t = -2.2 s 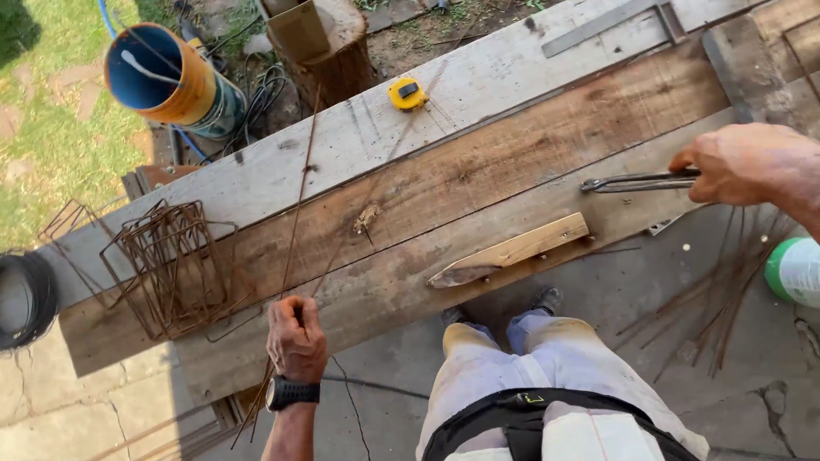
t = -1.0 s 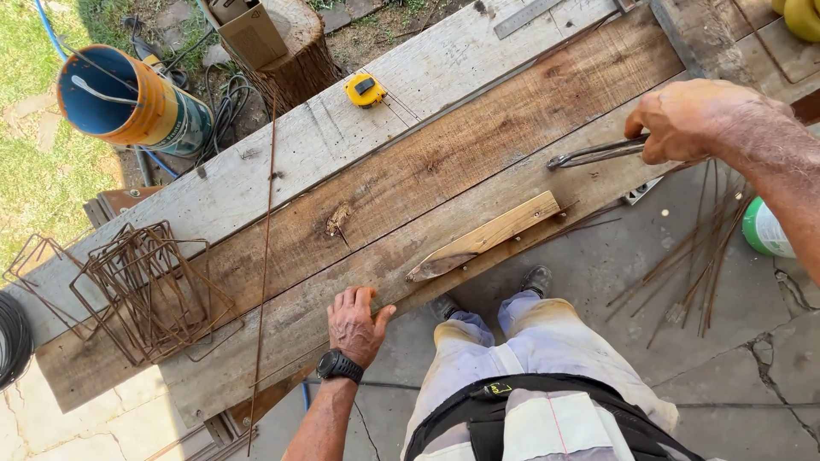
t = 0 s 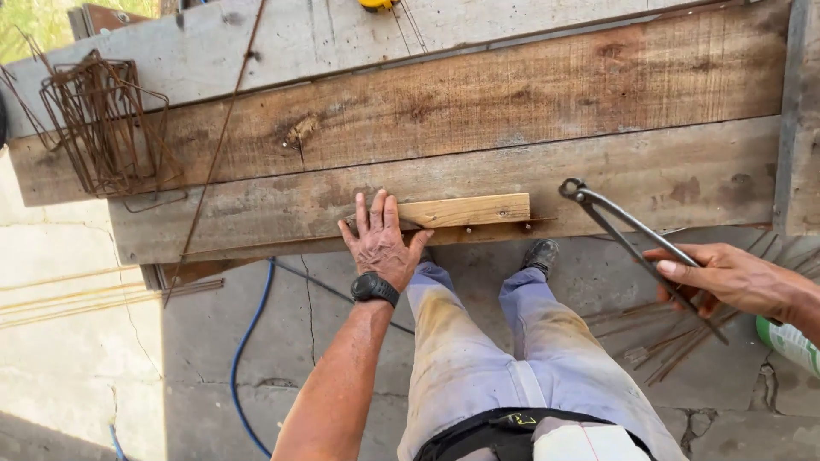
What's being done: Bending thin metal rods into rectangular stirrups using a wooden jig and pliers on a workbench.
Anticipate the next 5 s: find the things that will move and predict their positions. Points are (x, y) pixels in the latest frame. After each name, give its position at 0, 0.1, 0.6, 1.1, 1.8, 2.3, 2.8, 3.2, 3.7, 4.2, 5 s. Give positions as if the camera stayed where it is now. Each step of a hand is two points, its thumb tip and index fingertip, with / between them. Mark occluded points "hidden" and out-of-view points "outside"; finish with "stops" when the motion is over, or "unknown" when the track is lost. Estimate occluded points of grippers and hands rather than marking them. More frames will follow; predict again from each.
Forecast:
steel end-cutting pliers: (638, 246) (642, 255) (628, 255) (616, 261) (519, 305) (494, 291) (542, 322) (593, 286) (561, 249) (588, 191) (617, 169)
thin rusty metal rod: (365, 236) (374, 233) (382, 231) (381, 233) (380, 235) (375, 235) (372, 241) (368, 165) (467, 256) (491, 231) (576, 222)
left hand: (432, 228)/(393, 195) (434, 228)/(395, 196) (434, 229)/(397, 197) (431, 231)/(395, 198) (435, 231)/(397, 200) (435, 230)/(396, 201) (432, 233)/(415, 208) (376, 185)/(390, 183) (476, 267)/(487, 254) (388, 238)/(398, 243) (402, 239)/(412, 253)
right hand: (657, 262)/(646, 265) (667, 272)/(645, 267) (658, 261)/(631, 272) (642, 306)/(667, 301) (488, 341)/(490, 344) (450, 316)/(451, 319) (523, 347)/(509, 358) (572, 334)/(554, 315) (568, 308)/(572, 311) (623, 239)/(631, 236) (625, 216)/(643, 215)

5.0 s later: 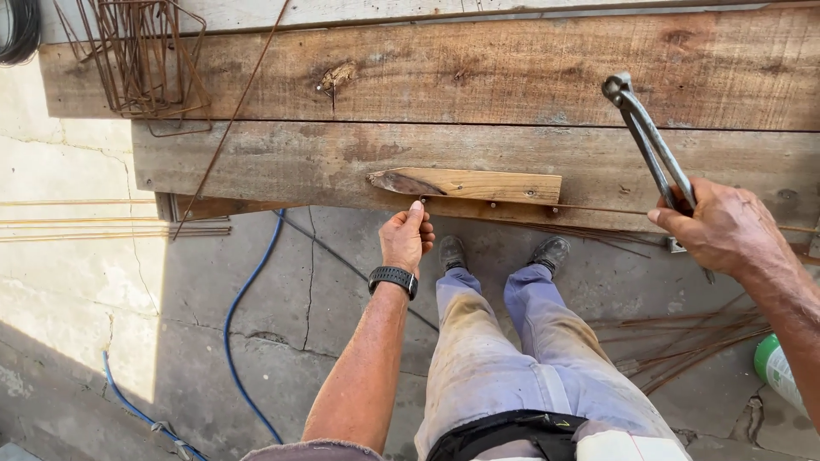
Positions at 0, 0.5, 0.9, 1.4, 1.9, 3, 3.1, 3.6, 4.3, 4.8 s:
steel end-cutting pliers: (656, 160) (658, 159) (687, 245) (664, 251) (660, 246) (657, 250) (656, 249) (655, 250) (572, 288) (594, 289)
thin rusty metal rod: (602, 209) (599, 208) (603, 208) (598, 207) (595, 206) (592, 206) (592, 205) (596, 207) (570, 232) (576, 229)
right hand: (655, 210)/(674, 212) (651, 222)/(681, 218) (708, 260)/(687, 250) (691, 259)/(662, 265) (686, 258)/(671, 275) (678, 260)/(678, 292) (681, 261)/(678, 291) (668, 286)/(696, 295) (557, 337)/(562, 334) (613, 317)/(580, 329)

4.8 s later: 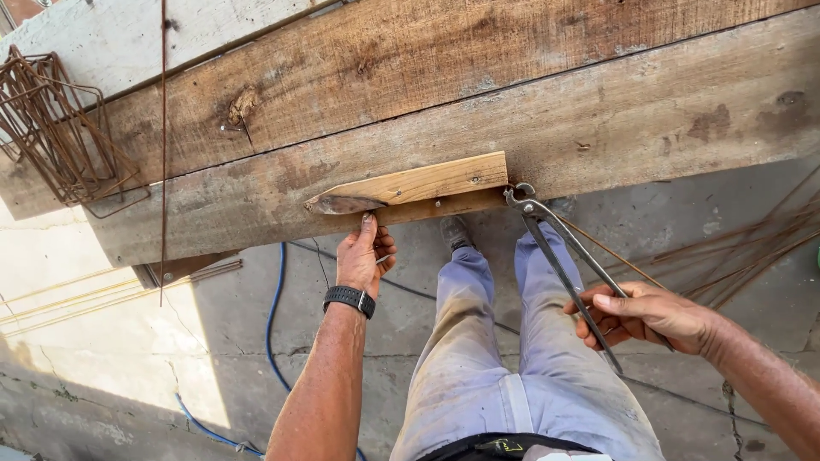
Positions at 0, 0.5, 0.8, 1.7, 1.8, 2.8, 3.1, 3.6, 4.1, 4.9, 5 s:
steel end-cutting pliers: (570, 269) (572, 270) (552, 266) (485, 280) (482, 272) (487, 296) (570, 288) (582, 313) (571, 187) (551, 113) (562, 108)
thin rusty metal rod: (536, 206) (536, 204) (533, 201) (514, 220) (514, 218) (513, 219) (509, 217) (516, 240) (464, 228) (484, 192) (485, 190)
left hand: (367, 214)/(383, 231) (366, 215)/(382, 231) (367, 214)/(383, 231) (370, 216)/(385, 233) (369, 215)/(385, 233) (367, 215)/(384, 231) (365, 214)/(384, 230) (337, 227)/(357, 246) (387, 282)/(424, 281) (433, 210)/(453, 228) (435, 209)/(454, 227)
right hand: (594, 299)/(566, 315) (589, 300)/(565, 324) (557, 327)/(563, 334) (446, 316)/(448, 318) (442, 312)/(443, 315) (466, 335)/(449, 311) (535, 334)/(530, 328) (522, 351)/(528, 349) (591, 268)/(596, 264) (579, 180)/(598, 172) (582, 180)/(600, 171)

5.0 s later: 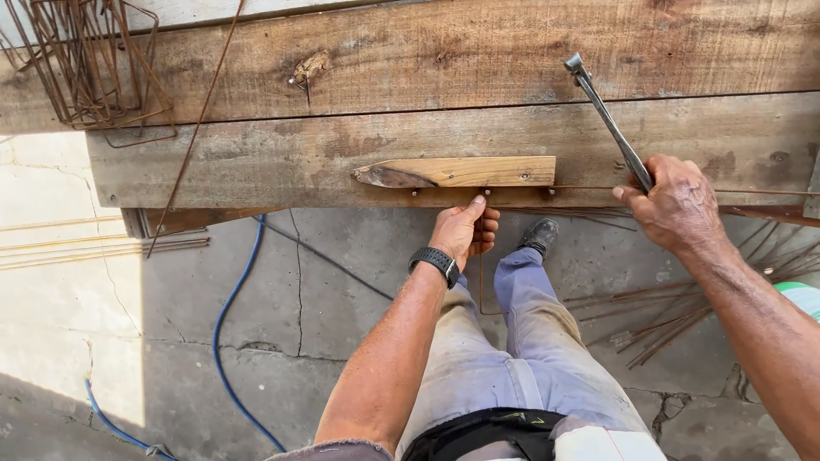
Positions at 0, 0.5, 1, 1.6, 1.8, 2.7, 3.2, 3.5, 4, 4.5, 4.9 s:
steel end-cutting pliers: (612, 128) (687, 217) (659, 228) (654, 225) (652, 226) (616, 251) (545, 277) (547, 276) (550, 280) stops
right hand: (620, 191)/(634, 187) (720, 243)/(700, 231) (695, 240)/(662, 245) (686, 235)/(682, 272) (688, 238)/(679, 270) (639, 311)/(651, 306) (515, 327)/(515, 323) (534, 321)/(520, 318) (555, 324)/(523, 316) (557, 329)/(523, 319) (551, 326)/(518, 317)

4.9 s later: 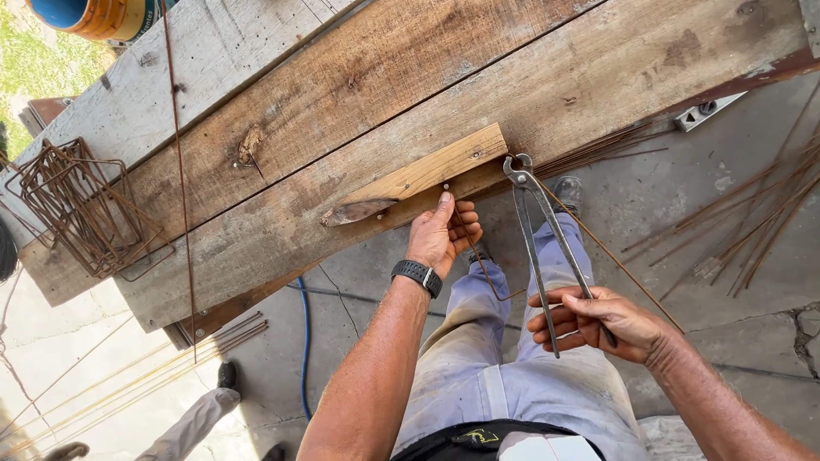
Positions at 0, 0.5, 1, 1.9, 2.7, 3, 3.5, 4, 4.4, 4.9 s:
steel end-cutting pliers: (550, 250) (550, 251) (520, 250) (504, 251) (617, 236) (610, 217) (508, 94) (494, 96) (660, 123) (644, 170)
thin rusty metal rod: (484, 164) (484, 165) (484, 164) (482, 163) (478, 169) (444, 172) (378, 238) (391, 231) (390, 230) (441, 223)
left hand: (448, 194)/(469, 206) (448, 194)/(470, 206) (449, 193)/(472, 207) (449, 192)/(472, 207) (434, 194)/(470, 216) (390, 186)/(441, 206) (369, 234)/(388, 254) (379, 220)/(401, 242) (382, 218)/(403, 235) (379, 220)/(404, 234)
right hand: (566, 297)/(531, 299) (560, 297)/(534, 306) (500, 312)/(494, 311) (488, 309)/(467, 298) (571, 297)/(575, 299) (582, 302)/(583, 303) (554, 164)/(573, 150) (550, 136)/(563, 115) (712, 149)/(696, 149) (702, 174)/(670, 188)

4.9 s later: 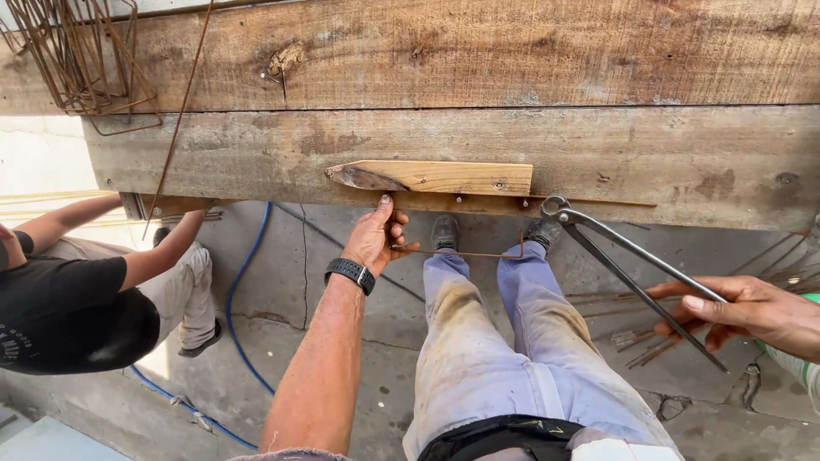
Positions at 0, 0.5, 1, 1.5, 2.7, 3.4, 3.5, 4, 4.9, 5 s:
steel end-cutting pliers: (637, 269) (632, 249) (625, 257) (540, 290) (475, 271) (496, 284) (510, 299) (562, 249) (559, 167) (559, 143)
thin rusty metal rod: (442, 224) (449, 224) (455, 220) (458, 224) (454, 225) (457, 225) (454, 227) (460, 229) (476, 275) (487, 268)
left hand: (388, 195)/(404, 219) (391, 193)/(408, 217) (390, 194)/(408, 219) (391, 194)/(411, 220) (392, 196)/(414, 224) (392, 196)/(412, 223) (391, 196)/(412, 223) (395, 197)/(411, 217) (453, 222)/(460, 248) (458, 215)/(465, 243)
right hand: (681, 300)/(648, 294) (686, 274)/(659, 284) (662, 329)/(678, 324) (512, 360)/(514, 354) (420, 311)/(424, 308) (458, 339)/(455, 304) (481, 356)/(478, 321) (529, 284)/(530, 285) (563, 247)/(578, 242) (565, 221)/(582, 216)

